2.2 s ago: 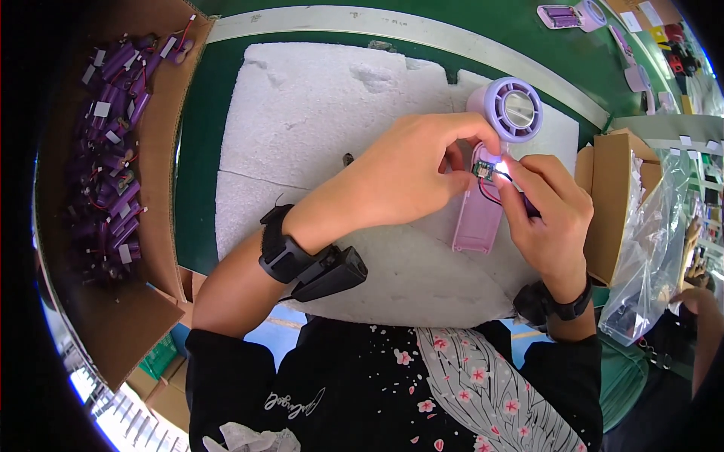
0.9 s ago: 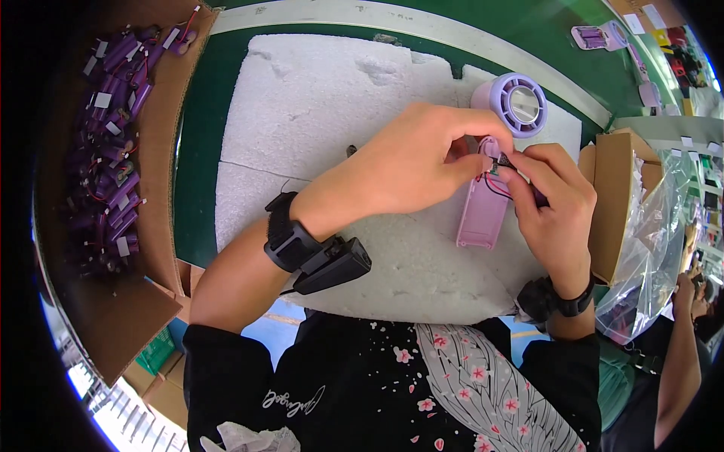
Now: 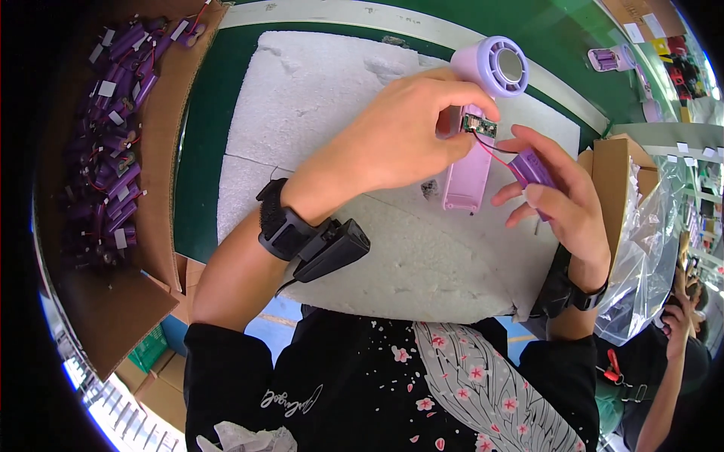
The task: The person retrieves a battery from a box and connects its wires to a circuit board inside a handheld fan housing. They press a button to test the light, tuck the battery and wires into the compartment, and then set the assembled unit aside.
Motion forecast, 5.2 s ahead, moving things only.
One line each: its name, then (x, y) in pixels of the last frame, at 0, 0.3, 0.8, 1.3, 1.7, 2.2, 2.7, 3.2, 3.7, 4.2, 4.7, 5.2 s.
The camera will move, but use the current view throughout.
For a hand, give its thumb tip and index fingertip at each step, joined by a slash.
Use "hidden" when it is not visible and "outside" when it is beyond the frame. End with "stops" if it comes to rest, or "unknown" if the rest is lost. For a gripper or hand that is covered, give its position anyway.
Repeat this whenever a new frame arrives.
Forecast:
lilac handheld fan housing: (477, 122) (472, 119) (473, 123) (470, 125) (465, 124) (461, 121) (470, 126) (474, 126) (475, 128) (478, 129) stops
purple battery pack with wires: (535, 181) (515, 171) (509, 167) (505, 170) (496, 167) (498, 165) (501, 187) (513, 221) (481, 229) (473, 202) (479, 191) (479, 192)
left hand: (456, 137)/(486, 119) (456, 138)/(480, 119) (451, 142)/(477, 123) (447, 144)/(475, 127) (432, 139)/(461, 121) (426, 139)/(457, 120) (447, 140)/(477, 116) (450, 151)/(482, 125) (452, 153)/(484, 125) (457, 147)/(490, 128) (463, 143)/(494, 127) (463, 143)/(496, 129)
right hand: (524, 195)/(512, 133) (527, 174)/(523, 153) (523, 187)/(528, 180) (519, 183)/(522, 180) (503, 180)/(511, 174) (644, 193)/(658, 186) (493, 198)/(496, 135) (525, 280)/(492, 153) (477, 264)/(474, 191) (474, 237)/(477, 176) (480, 232)/(493, 185) (484, 231)/(492, 185)

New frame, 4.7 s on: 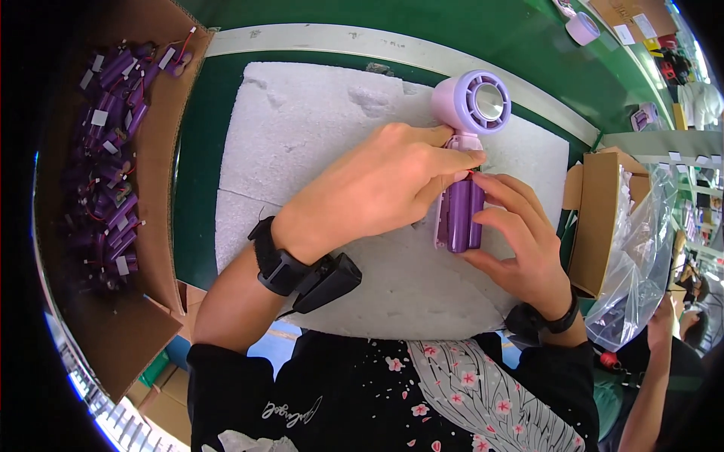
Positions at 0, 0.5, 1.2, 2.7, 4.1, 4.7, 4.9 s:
lilac handheld fan housing: (465, 153) (467, 153) (466, 154) (486, 163) outside stops
purple battery pack with wires: hidden hidden hidden hidden (482, 214) (484, 147) (494, 165)
left hand: (447, 170)/(477, 153) (447, 170)/(480, 154) (451, 197)/(480, 151) (475, 213)/(496, 167) (464, 164)/(461, 176) (497, 108)/(499, 114) (504, 127)/(507, 133)
right hand: (466, 252)/(476, 210) (470, 250)/(476, 209) (466, 244)/(478, 213) (490, 203)/(490, 185) (457, 193)/(481, 143) (472, 170)/(481, 128) (483, 185)/(500, 136)

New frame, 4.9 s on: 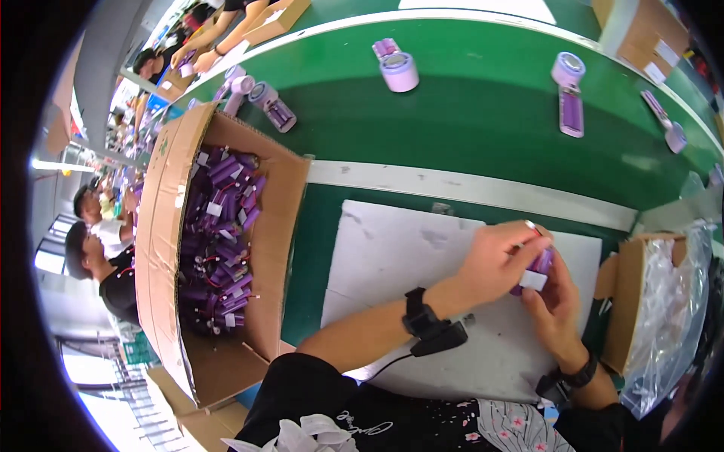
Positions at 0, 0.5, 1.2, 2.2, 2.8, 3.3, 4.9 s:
purple battery pack with wires: (534, 272) (545, 282) (515, 274) (511, 273) (512, 273) (502, 287) (517, 290)
left hand: (541, 242)/(545, 244) (546, 260)/(551, 254) (524, 246)/(541, 256) (513, 220)/(541, 238) (504, 212)/(517, 237) (518, 240)/(513, 261) (532, 250)/(524, 265)
right hand: (526, 289)/(544, 244) (529, 312)/(536, 268) (505, 297)/(536, 243) (510, 303)/(536, 243) (515, 300)/(541, 246) (502, 302)/(508, 306) (508, 303)/(510, 301)

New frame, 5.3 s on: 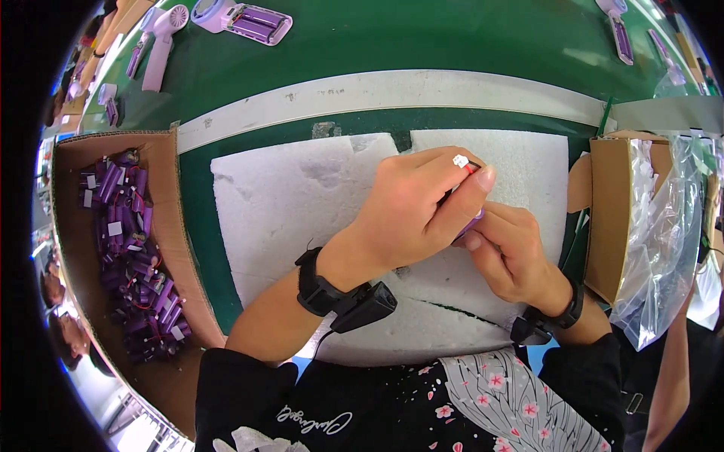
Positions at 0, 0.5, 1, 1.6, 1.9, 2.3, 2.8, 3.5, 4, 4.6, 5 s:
purple battery pack with wires: (471, 223) (464, 225) (469, 220) (465, 209) (460, 200) (456, 200) (454, 205) (471, 224) (462, 225) (445, 153) (468, 114)
left hand: (482, 168)/(475, 189) (479, 164)/(471, 187) (479, 167)/(469, 183) (474, 155)/(461, 173) (470, 142)/(461, 163) (466, 136)/(461, 161) (461, 142)/(457, 165) (481, 167)/(469, 186) (480, 167)/(470, 191) (418, 83)/(443, 110) (421, 60)/(452, 78)
right hand: (464, 239)/(466, 238) (458, 238)/(465, 235) (462, 232)/(464, 232) (474, 223)/(466, 217) (473, 213)/(469, 210) (476, 214)/(475, 212) (470, 217)/(472, 218) (473, 238)/(478, 233) (476, 235)/(481, 231) (658, 179)/(657, 183) (504, 44)/outside

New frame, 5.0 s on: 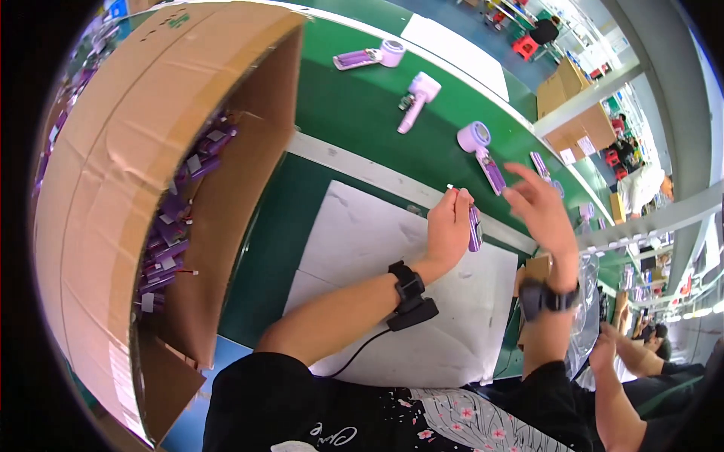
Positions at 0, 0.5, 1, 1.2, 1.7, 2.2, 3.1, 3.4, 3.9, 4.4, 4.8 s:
purple battery pack with wires: (474, 227) (409, 143) (454, 158) (484, 215) (467, 275) (484, 296) (481, 300) (476, 305) (495, 300) (492, 292) (493, 305)
lilac handheld fan housing: (416, 102) (448, 117) (463, 269) (455, 276) (445, 271) (470, 269) (474, 269) (472, 271) stops
left hand: (465, 189)/(470, 205) (376, 112)/(393, 123) (430, 116)/(438, 130) (481, 166)/(480, 182) (433, 296)/(444, 270) (441, 288)/(454, 273) (447, 293)/(465, 277) (443, 290)/(463, 283) (446, 292)/(461, 283) (441, 289)/(451, 279) (443, 290)/(449, 282)
right hand: (509, 197)/(509, 167) (456, 155)/(457, 142) (449, 322)/(461, 315) (481, 292)/(501, 272) (450, 275)/(464, 259) (462, 286)/(481, 281) (466, 290)/(477, 284) (463, 298)/(472, 289) (465, 299)/(478, 285) (504, 269)/(489, 274) (475, 294)/(477, 303)

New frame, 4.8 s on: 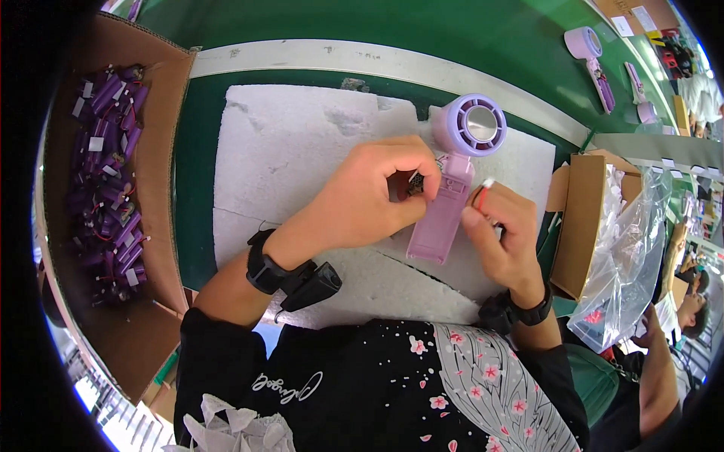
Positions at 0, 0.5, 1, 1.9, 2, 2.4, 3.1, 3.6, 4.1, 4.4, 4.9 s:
purple battery pack with wires: (497, 229) (495, 234) (495, 222) (497, 218) (499, 218) (496, 224) (489, 206) (490, 202) (497, 205) (495, 209) (498, 214)
left hand: (418, 205)/(421, 195) (432, 210)/(446, 196) (427, 207)/(438, 191) (425, 208)/(439, 170) (426, 208)/(440, 173) (423, 203)/(448, 180) (420, 190)/(446, 172) (422, 193)/(446, 173) (432, 196)/(453, 164) (431, 200)/(455, 167) (432, 202)/(459, 168)
right hand: (468, 211)/(474, 223) (460, 228)/(473, 227) (459, 208)/(455, 194) (461, 205)/(461, 197) (461, 205)/(462, 196) (458, 206)/(462, 200) (448, 195)/(463, 167) (452, 191)/(465, 167) (463, 188)/(474, 176) (461, 194)/(469, 182) (465, 199)/(470, 182)

